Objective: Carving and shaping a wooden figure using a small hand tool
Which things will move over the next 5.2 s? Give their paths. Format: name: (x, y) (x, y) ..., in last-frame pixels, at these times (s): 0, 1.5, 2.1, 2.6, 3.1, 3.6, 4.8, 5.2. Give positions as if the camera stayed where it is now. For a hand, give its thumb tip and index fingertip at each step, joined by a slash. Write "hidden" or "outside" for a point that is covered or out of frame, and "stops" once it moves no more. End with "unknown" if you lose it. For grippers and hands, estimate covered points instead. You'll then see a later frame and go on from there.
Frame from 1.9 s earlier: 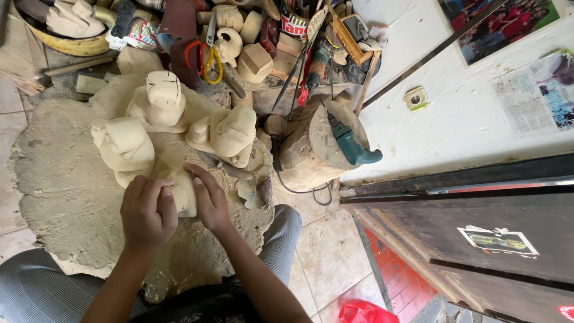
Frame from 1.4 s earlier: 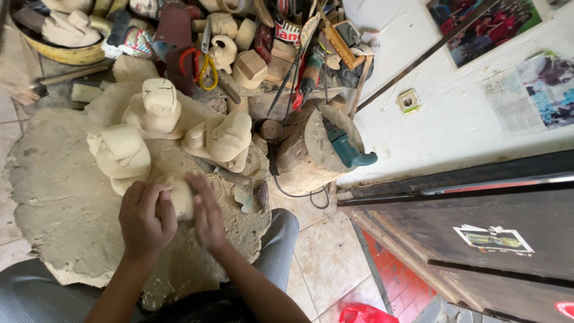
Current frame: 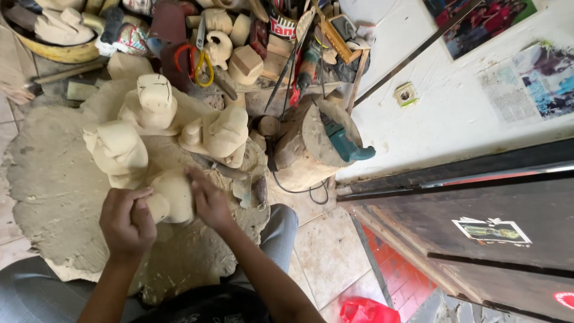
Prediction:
broad carved wooden figure: (170, 197) (177, 198) (176, 201) (177, 200) (183, 196) (181, 195) (178, 186) (176, 186)
dark piece of sandpaper: hidden (177, 172) (172, 177) (175, 178) (181, 173) (184, 171) (219, 190) (224, 191)
left hand: (140, 198)/(150, 191) (147, 197)/(157, 192) (148, 196)/(157, 191) (152, 194)/(162, 187) (159, 188)/(168, 183) (158, 189)/(166, 184) (193, 174)/(180, 159) (159, 141)/(157, 133)
right hand: (198, 178)/(187, 166) (178, 168)/(166, 167) (177, 178)/(162, 174) (180, 178)/(164, 175) (187, 173)/(172, 171) (190, 172)/(179, 168) (227, 182)/(218, 177) (230, 181)/(222, 178)

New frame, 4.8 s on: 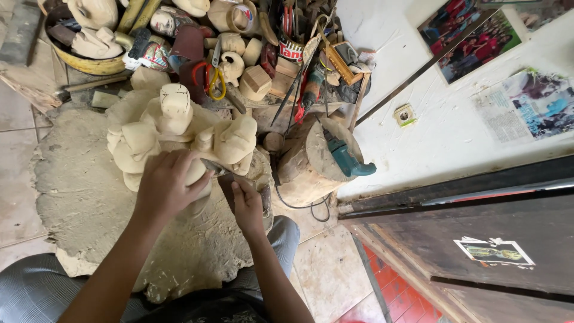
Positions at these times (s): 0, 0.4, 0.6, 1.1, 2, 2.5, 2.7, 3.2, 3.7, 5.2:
broad carved wooden figure: (194, 182) (191, 183) (191, 183) (186, 177) (136, 144) stops
rounded carved wooden figure: (134, 149) (134, 149) (138, 154) (129, 169) (166, 198) (188, 194) (168, 198) (168, 199) (176, 196) (187, 196)
dark piece of sandpaper: (230, 189) (234, 191) (229, 188) (214, 166) (206, 148) (213, 180) hidden hidden hidden (194, 174)
left hand: (208, 171)/(198, 156) (179, 140)/(178, 134) (157, 152)/(150, 116) (127, 176)/(130, 134) (180, 203)/(166, 174) (187, 208)/(190, 175) (172, 197)/(163, 188) (145, 189)/(152, 195) (158, 181)/(166, 189) (169, 178)/(178, 184)
right hand: (238, 183)/(229, 177) (241, 180)/(233, 178) (230, 172)/(228, 165) (184, 176)/(206, 153) (186, 156)/(195, 135) (207, 178)/(208, 170) (188, 197)/(181, 180) (190, 195)/(183, 184) (195, 189)/(189, 177) (200, 178)/(191, 170)

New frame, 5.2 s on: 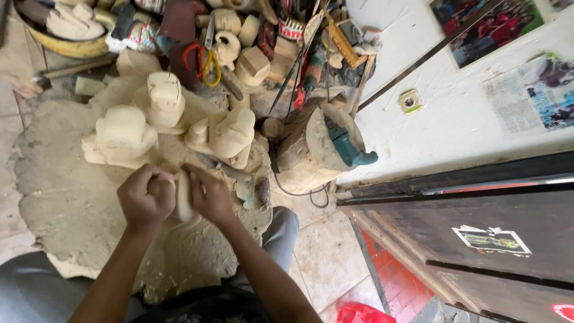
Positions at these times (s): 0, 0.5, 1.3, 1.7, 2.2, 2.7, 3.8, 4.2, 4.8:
rounded carved wooden figure: (179, 196) (188, 205) (190, 196) (186, 196) (183, 199) (187, 199) (190, 199) (193, 200) (190, 209)
left hand: (160, 176)/(169, 183) (184, 174)/(186, 181) (179, 173)/(182, 179) (169, 173)/(177, 179) (159, 176)/(172, 181) (168, 176)/(179, 181) (175, 177)/(182, 181) stops
right hand: (194, 175)/(184, 167) (198, 179)/(190, 168) (200, 169)/(192, 163) (198, 169)/(190, 165) (194, 176)/(184, 170) (197, 176)/(188, 168) (200, 175)/(191, 166) (201, 175)/(192, 166) (196, 184)/(190, 178)

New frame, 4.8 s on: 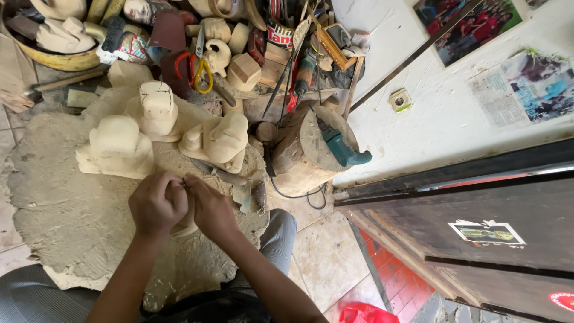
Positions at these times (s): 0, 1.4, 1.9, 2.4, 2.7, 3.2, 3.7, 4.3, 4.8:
rounded carved wooden figure: (186, 214) (185, 204) (184, 203) (178, 204) (181, 205) (179, 210) (193, 209) stops
left hand: (173, 182)/(178, 185) (166, 181)/(173, 187) (164, 182)/(172, 187) (147, 183)/(160, 188) (152, 184)/(163, 188) (154, 182)/(162, 187) (185, 178)/(183, 185) (183, 178)/(181, 184) (177, 179)/(178, 186)
right hand: (191, 189)/(185, 183) (192, 175)/(183, 170) (192, 179)/(180, 173) (189, 182)/(175, 177) (192, 178)/(176, 174) (188, 189)/(171, 181) (204, 187)/(191, 180) (202, 182)/(192, 175) (201, 185)/(188, 179)

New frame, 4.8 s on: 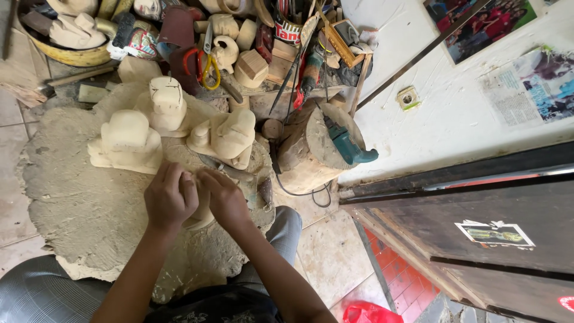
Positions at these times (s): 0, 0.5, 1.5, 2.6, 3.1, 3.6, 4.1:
rounded carved wooden figure: (199, 202) (201, 206) (198, 202) (190, 200) (183, 203) (183, 200) (185, 197)
left hand: (185, 173)/(186, 180) (189, 175)/(188, 182) (182, 174)/(184, 181) (178, 178)/(179, 181) (170, 180)/(171, 185) (168, 181)/(170, 184) (160, 180)/(166, 182)
right hand: (209, 180)/(196, 173) (209, 184)/(196, 178) (211, 186)/(198, 179) (204, 181)/(193, 172) (201, 193)/(193, 181) (204, 194)/(191, 183) (206, 187)/(194, 177)

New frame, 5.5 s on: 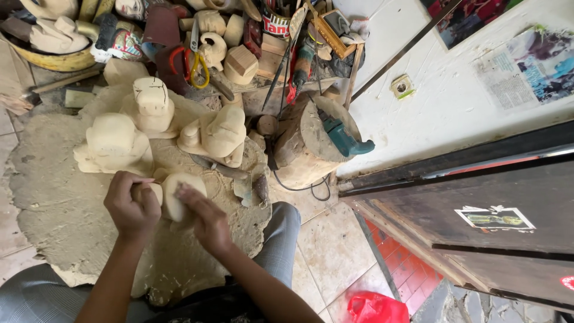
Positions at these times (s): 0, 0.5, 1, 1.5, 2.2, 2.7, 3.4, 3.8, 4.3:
rounded carved wooden figure: (176, 196) (173, 199) (166, 203) (176, 200) (179, 200) (176, 190) (172, 184) (172, 181) (166, 184)
dark piece of sandpaper: hidden hidden (201, 198) (205, 187) (210, 183) (205, 195) (176, 194) hidden hidden
left hand: (140, 185)/(149, 186) (137, 189)/(143, 183) (117, 208)/(127, 197) (136, 216)/(144, 212) (161, 218)/(155, 211) (163, 195)/(155, 183) stops
right hand: (192, 203)/(177, 196) (204, 194)/(195, 180) (204, 207)/(204, 193) (207, 194)/(203, 183) (219, 189)/(213, 179) (185, 205)/(183, 190) (181, 203)/(176, 181) (175, 196)/(175, 175) (169, 193)/(167, 171)

